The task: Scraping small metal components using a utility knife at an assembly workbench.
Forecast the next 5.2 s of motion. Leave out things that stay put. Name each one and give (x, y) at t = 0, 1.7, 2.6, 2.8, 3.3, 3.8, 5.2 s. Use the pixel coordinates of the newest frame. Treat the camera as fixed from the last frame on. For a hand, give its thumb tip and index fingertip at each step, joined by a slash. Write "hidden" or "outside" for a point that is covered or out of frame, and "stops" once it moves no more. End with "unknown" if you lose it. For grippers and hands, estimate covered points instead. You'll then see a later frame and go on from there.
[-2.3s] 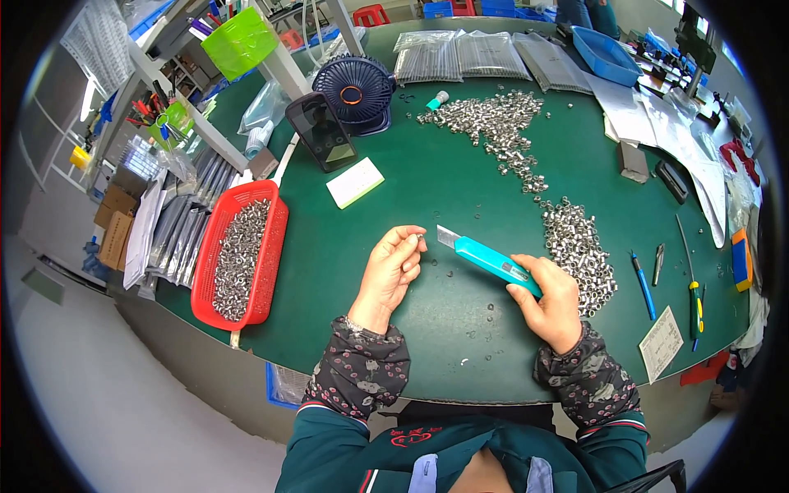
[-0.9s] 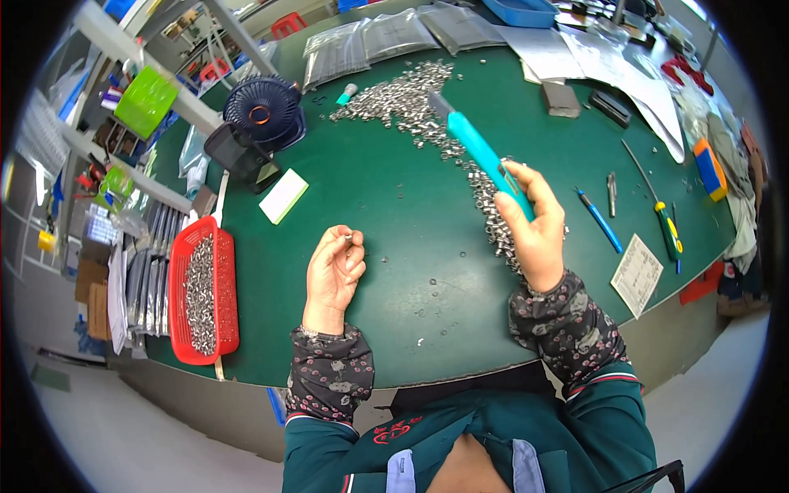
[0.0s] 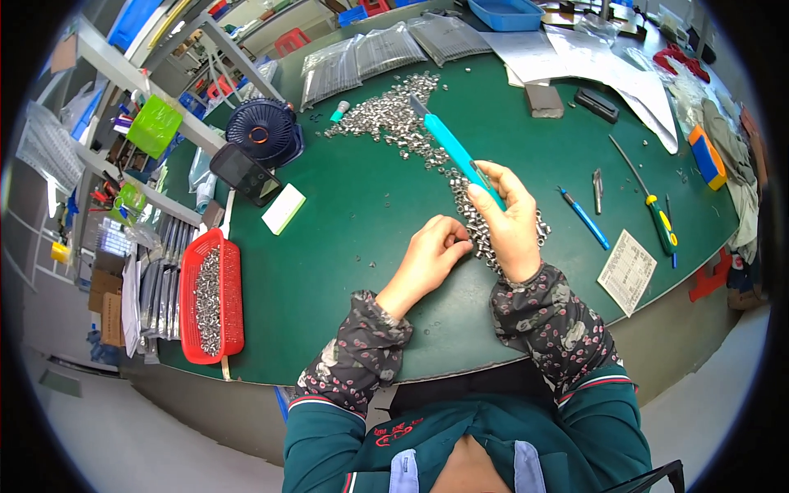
teal utility knife: (459, 154) (403, 249) (405, 256) (403, 256) (397, 256) (403, 242) (404, 240)
small metal component: hidden (344, 243) (355, 255) (356, 256) (355, 254) (342, 240) (351, 245)
left hand: (465, 247)/(461, 241) (332, 237)/(349, 249) (343, 238)/(355, 256) (346, 240)/(357, 256) (346, 241)/(356, 259) (333, 239)/(343, 233) (345, 245)/(350, 239)
right hand: (471, 190)/(476, 168) (433, 265)/(430, 238) (437, 269)/(431, 244) unknown

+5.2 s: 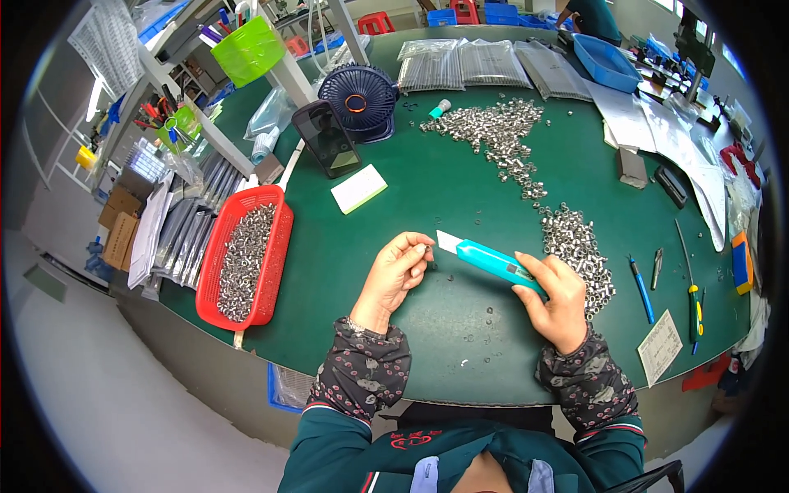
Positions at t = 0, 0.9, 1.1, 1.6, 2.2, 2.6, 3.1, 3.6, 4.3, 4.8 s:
teal utility knife: (492, 261) (503, 249) (500, 238) (486, 274) (492, 260) (487, 269) (481, 277) (481, 274) stops
left hand: (422, 247)/(429, 242) (414, 238)/(426, 252) (411, 236)/(425, 249) (412, 238)/(424, 241) (414, 238)/(423, 235) (412, 238)/(424, 236) (415, 242)/(430, 243) (419, 243)/(427, 252) (423, 245)/(419, 263) (414, 241)/(423, 245)
right hand: (521, 289)/(524, 258) (529, 279)/(534, 251) (530, 276)/(531, 244) (508, 298)/(509, 276) (516, 289)/(520, 263) (510, 293)/(512, 270) (504, 300)/(504, 277) (508, 295)/(511, 271) (513, 294)/(514, 269) (518, 293)/(519, 266)

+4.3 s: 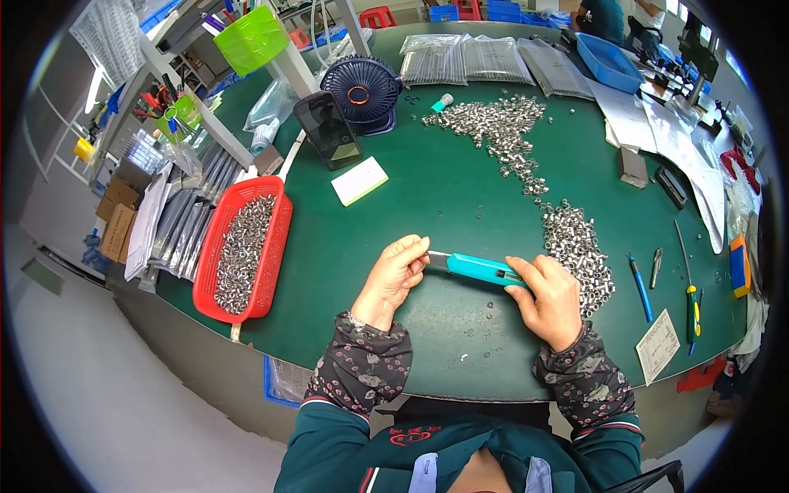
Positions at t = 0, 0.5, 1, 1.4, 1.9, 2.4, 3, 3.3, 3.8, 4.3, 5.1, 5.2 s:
teal utility knife: (482, 269) (487, 266) (486, 269) (487, 266) (504, 242) (495, 262) (506, 240) (504, 250) (529, 223) (627, 198) (630, 216) (621, 215)
left hand: (424, 238)/(419, 256) (414, 234)/(424, 238) (425, 239)/(427, 232) (427, 244)/(430, 238) (424, 240)/(429, 235) (424, 237)/(427, 232) (426, 245)/(432, 242) (422, 236)/(428, 233) (285, 224)/(280, 206) (290, 223)/(298, 216) (532, 265)/(529, 258) (532, 265)/(529, 259)
right hand: (513, 289)/(515, 264) (519, 288)/(520, 261) (508, 288)/(506, 272) (512, 288)/(513, 267) (534, 271)/(539, 242) (522, 281)/(524, 258) (531, 270)/(540, 247) (533, 274)/(535, 250) (551, 258)/(558, 232) (597, 230)/(601, 234) (611, 238)/(607, 254) (606, 239)/(604, 255)

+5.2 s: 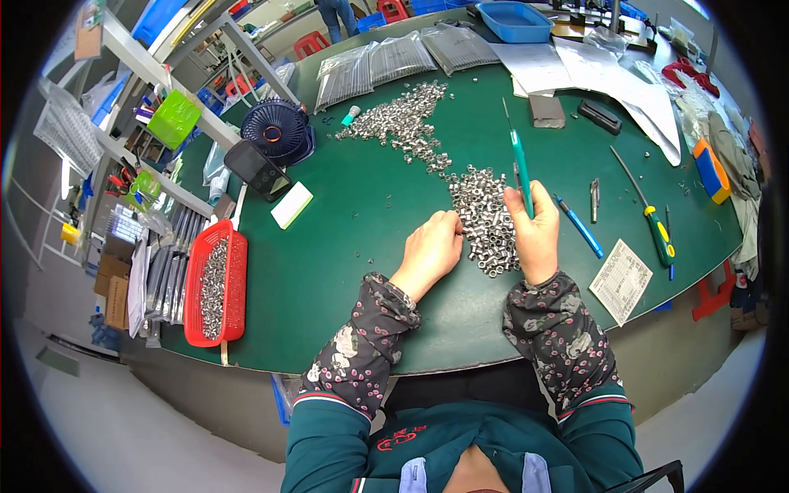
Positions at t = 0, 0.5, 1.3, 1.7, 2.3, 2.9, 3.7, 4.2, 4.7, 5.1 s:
teal utility knife: (519, 160) (422, 188) (405, 252) (406, 252) (402, 250) (401, 251) (406, 247) (407, 249) (403, 242) (415, 215)
small metal component: hidden (365, 222) (354, 235) (356, 239) (358, 243) (359, 247) (352, 234) (355, 238) (356, 239) (343, 228)
left hand: (457, 237)/(452, 233) (364, 224)/(367, 221) (347, 235)/(353, 231) (349, 234)/(357, 236) (350, 234)/(359, 243) (351, 235)/(358, 250) (346, 234)/(349, 228) (352, 240)/(352, 234) (352, 239)/(356, 234) (339, 229)/(341, 225)
right hand: (507, 189)/(516, 206) (444, 214)/(449, 195) (424, 266)/(432, 257) (427, 266)/(434, 253) (429, 263)/(434, 243) (434, 262)/(435, 240) (427, 259)/(436, 248) (430, 259)/(436, 251) (432, 253)/(438, 235) (447, 237)/(446, 213)

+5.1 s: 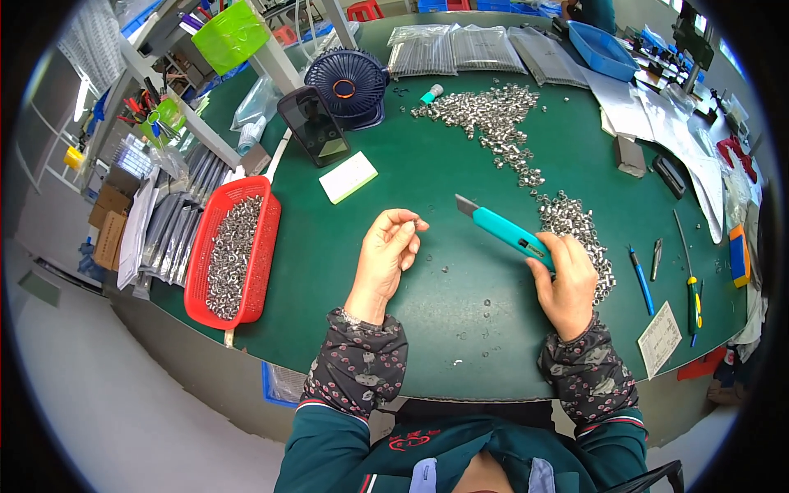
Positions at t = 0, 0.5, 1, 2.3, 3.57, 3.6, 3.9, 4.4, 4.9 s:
teal utility knife: (507, 232) (496, 253) (489, 259) (480, 263) (479, 259) (486, 250) (483, 264) (533, 222) (594, 179)
left hand: (412, 223)/(414, 219) (406, 225)/(416, 224) (409, 224)/(415, 220) (421, 231)/(427, 229) (422, 234)/(426, 229) (421, 234)/(425, 228) (419, 231)/(424, 225) (420, 232)/(425, 227) (523, 256)/(517, 246)
right hand: (533, 264)/(544, 240) (522, 280)/(533, 263) (511, 283)/(520, 267) (510, 285)/(520, 268) (510, 281)/(523, 266) (510, 281)/(524, 265) (506, 286)/(514, 272) (548, 259)/(560, 243) (599, 222)/(598, 213)

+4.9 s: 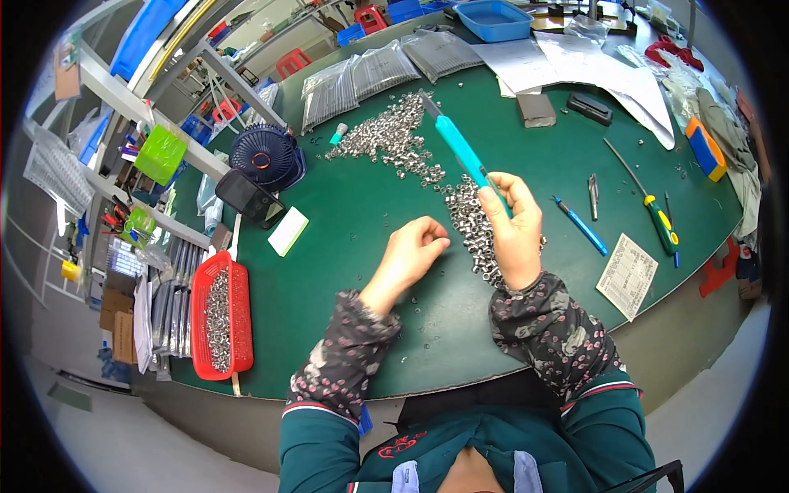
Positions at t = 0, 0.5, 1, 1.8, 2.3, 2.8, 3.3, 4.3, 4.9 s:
teal utility knife: (465, 153) (452, 164) (403, 264) (405, 265) (402, 267) (402, 268) (415, 248) (405, 267) (406, 270)
small metal component: hidden (428, 231) (345, 255) (356, 262) (355, 267) (356, 267) (349, 259) (350, 257) (354, 262)
left hand: (446, 246)/(439, 239) (425, 234)/(423, 233) (337, 259)/(342, 253) (348, 259)/(357, 260) (347, 258)/(356, 267) (345, 257)/(355, 272) (340, 256)/(351, 267) (346, 262)/(348, 255) (348, 261)/(352, 259)
right hand: (483, 190)/(487, 181) (472, 195)/(476, 187) (428, 276)/(432, 263) (429, 275)/(435, 257) (431, 275)/(436, 256) (433, 276)/(435, 255) (446, 264)/(444, 243) (429, 278)/(433, 260) (430, 284)/(432, 267)

